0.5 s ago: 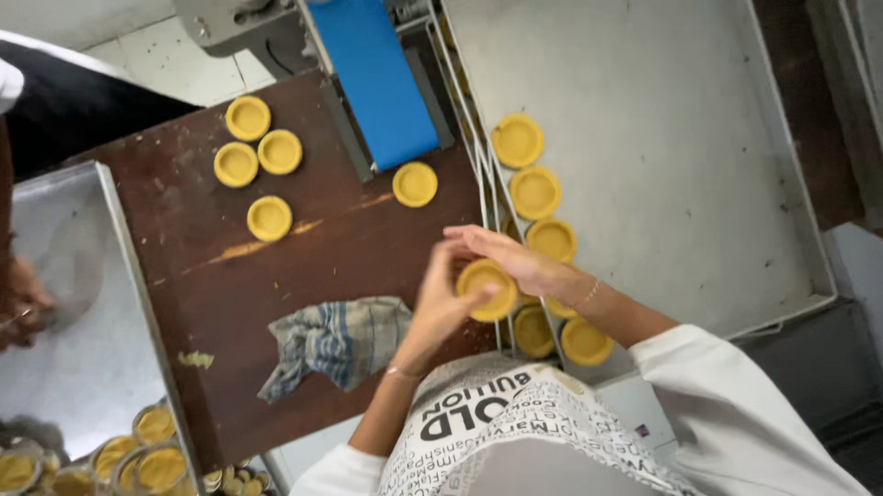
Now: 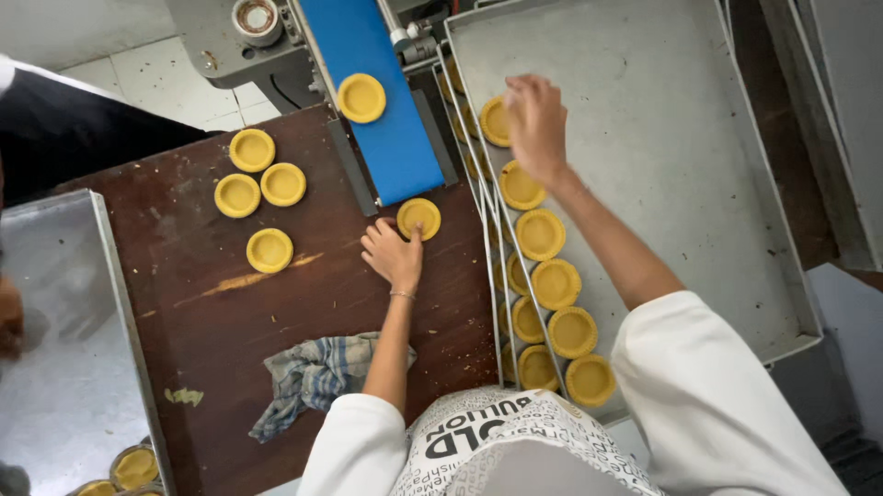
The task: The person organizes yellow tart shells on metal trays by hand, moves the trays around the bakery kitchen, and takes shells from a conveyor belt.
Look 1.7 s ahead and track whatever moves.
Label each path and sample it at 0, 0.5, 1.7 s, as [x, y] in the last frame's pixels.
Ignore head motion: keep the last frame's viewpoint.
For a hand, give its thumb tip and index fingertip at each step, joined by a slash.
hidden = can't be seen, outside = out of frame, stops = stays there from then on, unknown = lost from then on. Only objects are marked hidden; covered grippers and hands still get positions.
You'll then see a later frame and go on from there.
yellow tart shell: [504, 121] [502, 155] [502, 155]
yellow tart shell: [418, 219] [402, 310] [407, 421]
left hand: [417, 223]/[391, 225] [397, 315]/[392, 298] [437, 395]/[422, 362]
right hand: [508, 96]/[502, 85] [502, 184]/[516, 141] [402, 383]/[380, 338]

